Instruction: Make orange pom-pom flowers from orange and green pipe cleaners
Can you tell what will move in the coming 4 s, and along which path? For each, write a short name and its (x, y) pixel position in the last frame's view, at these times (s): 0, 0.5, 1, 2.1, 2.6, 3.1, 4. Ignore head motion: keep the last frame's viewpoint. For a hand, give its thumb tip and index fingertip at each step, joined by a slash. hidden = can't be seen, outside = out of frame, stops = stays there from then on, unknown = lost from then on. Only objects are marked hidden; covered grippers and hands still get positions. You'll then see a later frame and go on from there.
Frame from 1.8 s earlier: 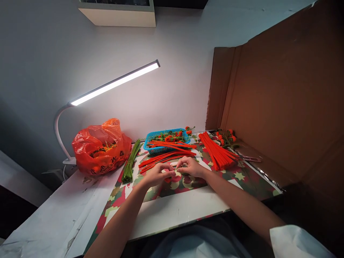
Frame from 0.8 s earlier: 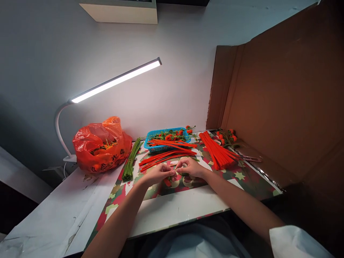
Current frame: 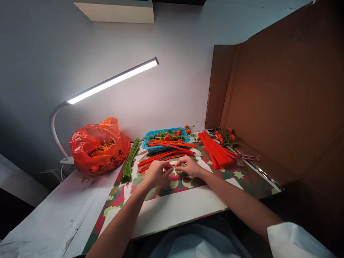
orange pom-pom flower with green stem: (166, 181) (166, 181) (164, 184) (165, 182) (162, 189) (160, 180) hidden

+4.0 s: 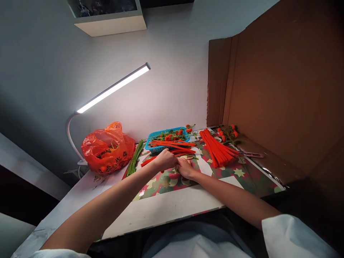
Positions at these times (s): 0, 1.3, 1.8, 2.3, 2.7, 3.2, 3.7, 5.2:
left hand: (180, 159)/(180, 156) (159, 154)/(162, 152) unknown
right hand: (174, 164)/(173, 166) (167, 173)/(170, 158) (168, 168)/(170, 160) (166, 169)/(170, 162) (165, 175)/(167, 158) (168, 168)/(171, 160) (175, 159)/(170, 163) (175, 160)/(171, 163)

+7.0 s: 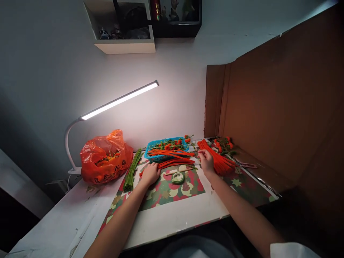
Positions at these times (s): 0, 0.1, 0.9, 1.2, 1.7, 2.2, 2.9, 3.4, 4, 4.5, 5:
single orange pipe cleaner: hidden hidden hidden hidden hidden (166, 158) (169, 152) stops
left hand: (162, 168)/(161, 163) (162, 169)/(161, 164) (159, 169)/(159, 165) (160, 170)/(159, 166) (157, 166)/(156, 163) (151, 162)/(152, 164) (155, 164)/(153, 162) (156, 164)/(154, 162) (156, 164)/(154, 162) (156, 164)/(154, 161) (159, 165)/(158, 163)
right hand: (198, 153)/(198, 153) (199, 153)/(198, 154) (186, 168)/(183, 169) (185, 168)/(182, 170) (179, 185)/(176, 179) (178, 182)/(179, 179) (178, 181)/(177, 181) (181, 181)/(176, 173) (184, 176)/(181, 169) (185, 175)/(183, 171) (185, 168)/(186, 162)

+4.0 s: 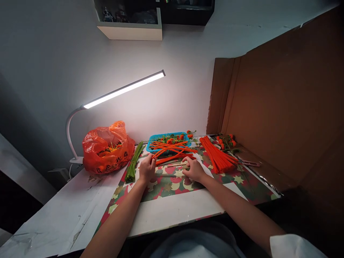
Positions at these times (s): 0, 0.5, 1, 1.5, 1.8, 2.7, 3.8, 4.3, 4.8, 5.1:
single orange pipe cleaner: (171, 146) (171, 148) (172, 146) (172, 173) (184, 203) (185, 184) (188, 179) (177, 181) (122, 156) (124, 157)
single orange pipe cleaner: (173, 157) (173, 157) (174, 156) (181, 179) (192, 204) (189, 187) (193, 177) (190, 191) (217, 155) (223, 121)
small bunch of orange pipe cleaners: (173, 147) (173, 147) (173, 147) (173, 147) (173, 147) (175, 156) (171, 158) stops
left hand: (158, 158)/(156, 155) (158, 158)/(156, 155) (160, 158)/(159, 156) (173, 173)/(173, 173) (175, 165)/(178, 164) (168, 153)/(170, 148) (170, 154)/(169, 152) (188, 145)/(188, 144) (136, 119)/(137, 119) (144, 136)/(143, 140)
right hand: (185, 171)/(183, 164) (187, 170)/(185, 166) (186, 163)/(188, 157) (181, 160)/(182, 169) (173, 177)/(176, 182) (185, 156)/(186, 164) (193, 148)/(193, 156) (177, 157)/(182, 163) (215, 124)/(207, 127) (209, 125)/(204, 125)

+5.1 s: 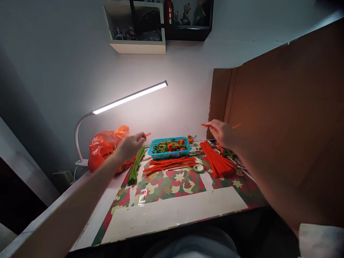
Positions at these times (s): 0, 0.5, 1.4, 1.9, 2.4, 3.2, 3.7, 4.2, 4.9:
single orange pipe cleaner: (128, 159) (138, 199) (138, 199) (138, 199) (139, 199) (136, 196) (142, 182) (145, 181) (146, 181)
single orange pipe cleaner: (220, 127) (202, 169) (203, 171) (203, 171) (204, 170) (202, 166) (191, 165) (206, 171) (208, 172)
left hand: (147, 140)/(145, 144) (173, 171)/(177, 170) (176, 170)/(176, 173) (176, 171)/(176, 173) (176, 173)/(176, 175) (175, 171)/(174, 176) (176, 175)/(177, 178) stops
right hand: (207, 130)/(202, 130) (177, 171)/(177, 177) (178, 171)/(179, 176) (177, 171)/(179, 177) (177, 171)/(180, 177) (176, 175)/(182, 178) (177, 170)/(179, 177) (177, 173)/(181, 177) (178, 173)/(180, 176)

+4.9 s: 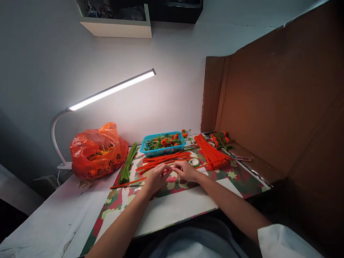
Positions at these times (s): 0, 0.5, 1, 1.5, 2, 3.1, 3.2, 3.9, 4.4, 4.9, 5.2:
single orange pipe cleaner: (138, 181) (134, 186) (133, 190) (132, 182) (134, 179) (131, 183) (131, 182) (132, 189) (134, 192) (133, 186) (133, 180)
single orange pipe cleaner: (203, 166) (204, 166) (201, 167) (207, 167) (197, 159) (197, 159) (208, 167) (207, 168) (205, 170) (205, 169) (198, 161)
left hand: (171, 171)/(171, 172) (171, 172)/(172, 174) (171, 175)/(171, 177) (174, 178)/(175, 180) (174, 180)/(173, 185) (172, 176)/(171, 179) stops
right hand: (173, 170)/(175, 173) (173, 171)/(176, 174) (174, 175)/(177, 177) (176, 178)/(182, 178) (176, 179)/(182, 180) (174, 175)/(179, 177) (174, 174)/(177, 176) (173, 173)/(178, 174) (173, 175)/(178, 175) (174, 170)/(176, 175) (176, 174)/(178, 177)

